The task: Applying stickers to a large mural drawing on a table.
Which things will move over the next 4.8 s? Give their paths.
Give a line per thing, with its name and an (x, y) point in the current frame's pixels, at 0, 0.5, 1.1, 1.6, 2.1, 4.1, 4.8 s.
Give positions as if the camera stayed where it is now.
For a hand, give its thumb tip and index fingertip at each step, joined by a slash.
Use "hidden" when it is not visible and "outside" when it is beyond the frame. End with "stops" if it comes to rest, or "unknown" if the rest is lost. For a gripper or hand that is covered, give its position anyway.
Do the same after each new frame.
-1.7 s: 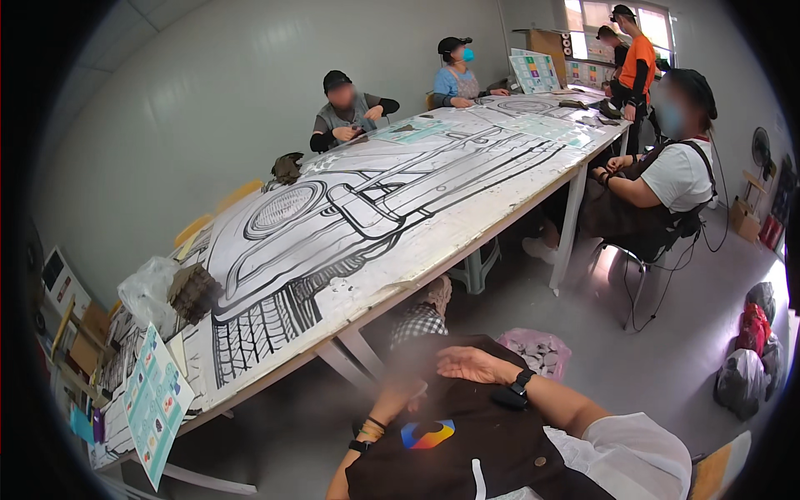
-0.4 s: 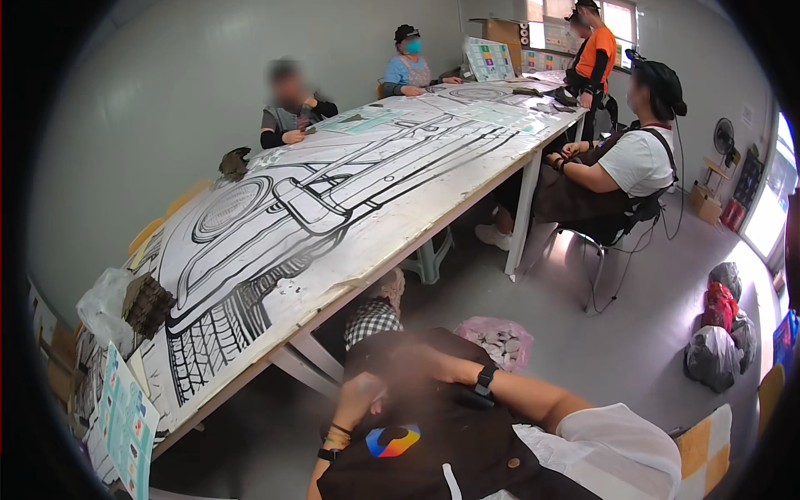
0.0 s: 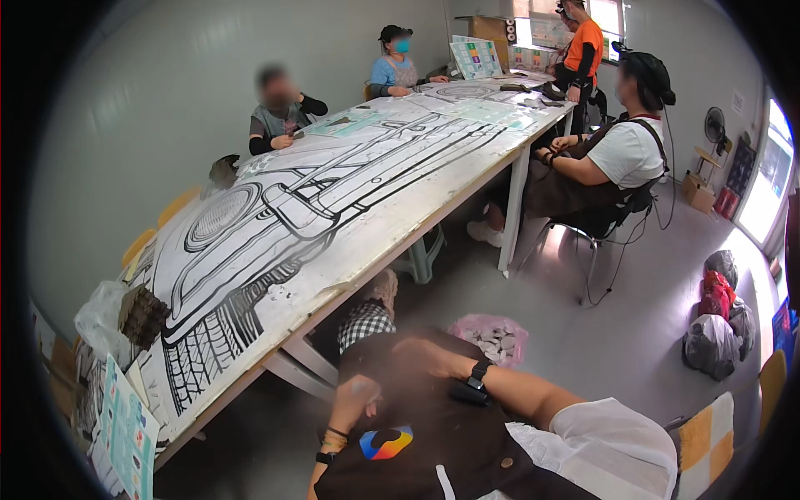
printed sheet covered with translucent stickers: hidden hidden hidden hidden (472, 6) (472, 6) (403, 164)
small crumpled white wad: hidden hidden (233, 354) (190, 363) hidden hidden hidden
left hand: (373, 384)/(375, 389) (367, 379)/(369, 384) (242, 347)/(241, 344) (198, 364)/(183, 355) (199, 359)/(173, 356) (251, 376)/(224, 363) (251, 374)/(225, 363)
right hand: (405, 348)/(395, 350) (406, 345)/(396, 350) (389, 363)/(382, 374) (410, 349)/(392, 355) (474, 170)/(463, 170) (533, 143)/(512, 146) (521, 173)/(507, 180)

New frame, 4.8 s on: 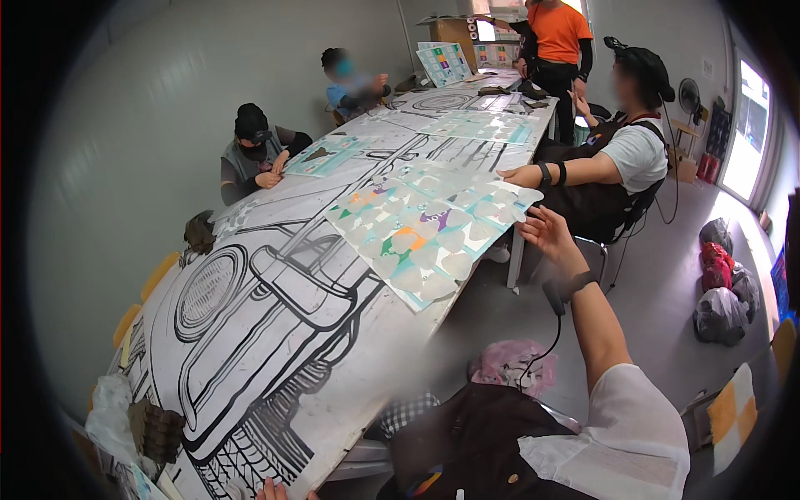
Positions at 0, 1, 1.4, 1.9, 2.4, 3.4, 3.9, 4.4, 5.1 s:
printed sheet covered with translucent stickers: (431, 227) (420, 281) (408, 295) (394, 307) (272, 395) (321, 399) (329, 411) (347, 399) (348, 399)
left hand: (311, 492)/(277, 486) (311, 494)/(286, 490) (324, 493)/(311, 491) (334, 479)/(328, 477) (390, 468)/(385, 465) (319, 473)/(328, 463) outside outside outside
right hand: (544, 204)/(527, 211) (560, 278)/(554, 274) (563, 293)/(560, 294) (558, 305)/(553, 306) (426, 440)/(413, 429) (456, 407)/(446, 408) (478, 361)/(463, 362) (455, 310)/(443, 304) (445, 311)/(431, 307)

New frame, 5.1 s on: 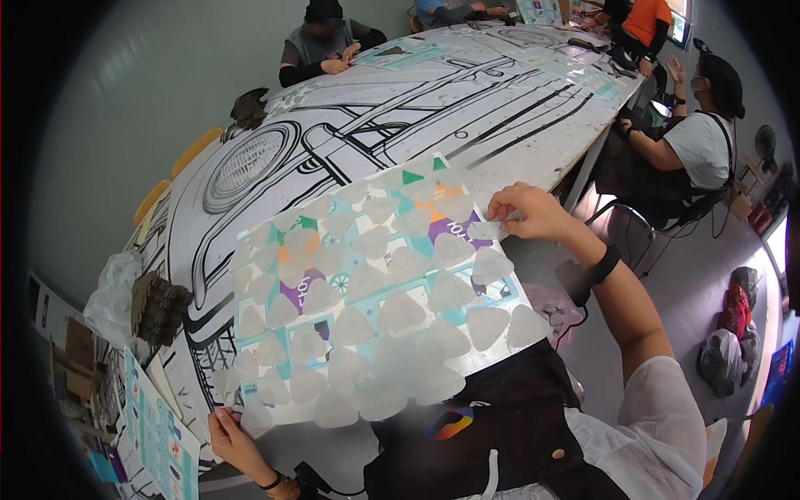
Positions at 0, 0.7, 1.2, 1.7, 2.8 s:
right hand: (509, 227)/(497, 218) (505, 228)/(501, 220) (503, 221)/(501, 215) (497, 216)/(496, 209) (492, 218)/(495, 185)

